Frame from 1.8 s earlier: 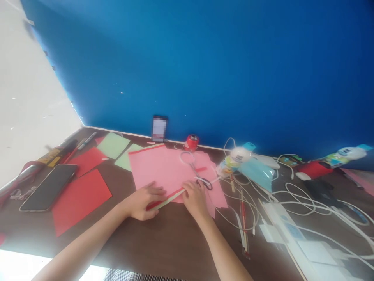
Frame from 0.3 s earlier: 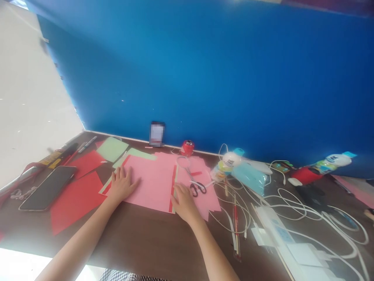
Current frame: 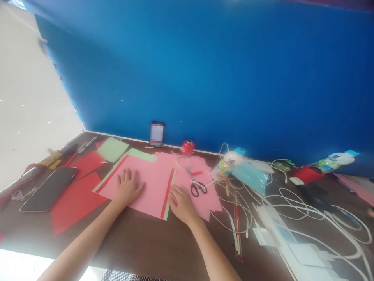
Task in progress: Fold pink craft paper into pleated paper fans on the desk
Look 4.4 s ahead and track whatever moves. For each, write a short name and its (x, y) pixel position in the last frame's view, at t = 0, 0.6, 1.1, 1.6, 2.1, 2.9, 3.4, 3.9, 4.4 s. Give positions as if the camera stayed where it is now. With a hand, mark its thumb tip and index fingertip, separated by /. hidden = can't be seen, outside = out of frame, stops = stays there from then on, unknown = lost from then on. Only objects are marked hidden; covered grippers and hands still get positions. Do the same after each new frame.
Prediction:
pink paper sheet with red and green border strips: (140, 180) (134, 182) (133, 181) (133, 181) (133, 181) (133, 181) (133, 181) (134, 182) (144, 189)
left hand: (143, 183)/(136, 171) (155, 190)/(162, 184) (156, 185)/(165, 184) (156, 186)/(167, 181) (156, 186)/(165, 183) (157, 186)/(165, 183) (150, 182)/(155, 179) (138, 175)/(135, 172) (151, 182)/(143, 170)
right hand: (172, 196)/(167, 191) (169, 199)/(163, 191) (169, 198)/(163, 192) (169, 198)/(163, 192) (169, 198)/(163, 192) (169, 197)/(163, 193) (169, 197)/(162, 191) (169, 198)/(163, 189) (161, 211)/(157, 217)

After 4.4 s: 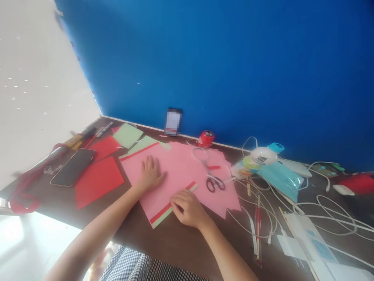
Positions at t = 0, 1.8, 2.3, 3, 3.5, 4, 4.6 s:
pink paper sheet with red and green border strips: (158, 179) (170, 173) (168, 164) stops
white marker pen: (105, 129) (110, 128) (176, 160) (193, 192) (194, 190) (197, 193) (209, 183)
left hand: (165, 171)/(157, 158) (114, 136)/(113, 136) (169, 166)/(173, 163) (180, 189)/(180, 189) (180, 190)/(181, 189) (184, 193)/(185, 196) (178, 192)/(181, 187)
right hand: (174, 202)/(170, 208) (160, 213)/(155, 200) (169, 193)/(165, 187) (186, 182)/(189, 194) (185, 181)/(188, 192) (188, 185)/(193, 196) (200, 174)/(198, 180)

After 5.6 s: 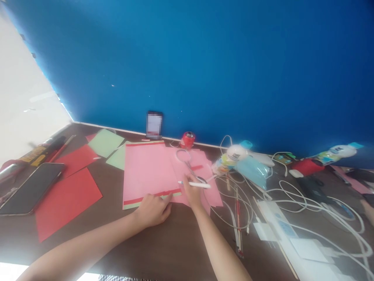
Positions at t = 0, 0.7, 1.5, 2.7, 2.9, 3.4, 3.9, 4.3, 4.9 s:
white marker pen: (195, 184) (191, 186) (187, 187) (183, 189) (180, 188) (180, 187) (178, 188) (176, 189) (174, 190)
left hand: (168, 205)/(170, 193) (167, 204)/(171, 194) (168, 204)/(171, 193) (169, 204)/(172, 192) (169, 204)/(168, 191) (168, 204)/(168, 190) (168, 205)/(168, 191) (168, 204)/(165, 198) (167, 205)/(163, 206)
right hand: (183, 175)/(186, 184) (179, 178)/(184, 186) (175, 181)/(182, 189) (177, 180)/(173, 187) (172, 180)/(175, 184) (173, 180)/(179, 188) (171, 182)/(177, 189) (168, 184)/(174, 190) (165, 188)/(168, 193)

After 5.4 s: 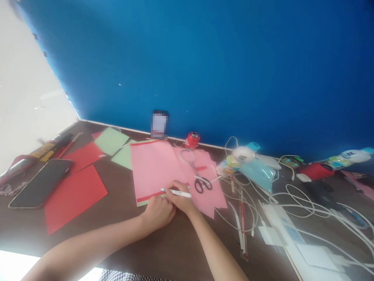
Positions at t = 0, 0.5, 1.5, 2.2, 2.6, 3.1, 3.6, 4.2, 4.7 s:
white marker pen: (176, 192) (174, 192) (171, 190) (167, 193) (166, 193) (163, 193) (160, 193) (159, 192) (164, 191)
right hand: (168, 189)/(169, 193) (164, 191)/(165, 193) (163, 186)/(164, 191) (161, 191)/(161, 195) (160, 191)/(159, 194) (157, 192)/(156, 194) (155, 194)/(154, 193) (154, 192)/(152, 192) (158, 189)/(156, 192)

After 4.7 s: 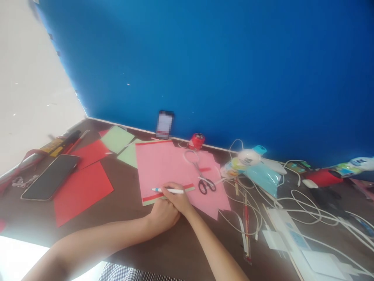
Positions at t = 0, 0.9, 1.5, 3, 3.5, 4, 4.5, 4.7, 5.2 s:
pink paper sheet with red and green border strips: (162, 168) (162, 168) (162, 168) (162, 168) (164, 171) (170, 190) stops
white marker pen: (168, 190) (178, 191) (184, 189) (199, 185) (212, 183) (181, 155) (160, 159) stops
left hand: (172, 210)/(173, 211) (170, 210)/(170, 213) (177, 207)/(175, 192) (177, 207)/(175, 191) (176, 208)/(177, 199) (183, 233)/(177, 232) (183, 232)/(175, 230) (183, 232)/(175, 230) (181, 227)/(178, 231)
right hand: (163, 188)/(161, 191) (173, 184)/(174, 193) (179, 181)/(180, 192) (196, 177)/(195, 187) (214, 175)/(204, 174) (173, 151)/(173, 153) (154, 156)/(156, 161) stops

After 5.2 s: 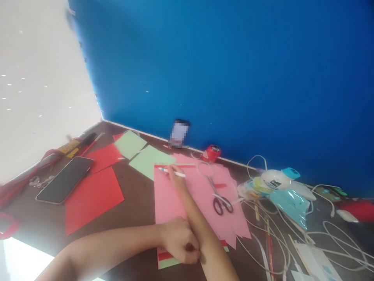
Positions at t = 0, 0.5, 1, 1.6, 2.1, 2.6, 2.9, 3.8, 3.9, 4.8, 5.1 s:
white marker pen: (172, 173) (176, 172) (171, 172) (176, 171) (182, 171) (187, 171) (183, 172) (187, 171) (189, 170) (193, 170) (197, 170)
left hand: (193, 253)/(190, 257) (157, 175)/(156, 161) (159, 176)/(158, 163) (159, 176)/(159, 164) (159, 176)/(159, 164) (160, 176)/(161, 166) stops
right hand: (169, 166)/(167, 172) (170, 166)/(170, 172) (165, 168)/(167, 173) (171, 165)/(172, 172) (177, 165)/(177, 171) (183, 162)/(179, 166) (177, 165)/(175, 171) (182, 165)/(181, 171) (184, 165)/(182, 171) (191, 164)/(188, 171) (193, 163)/(191, 171)

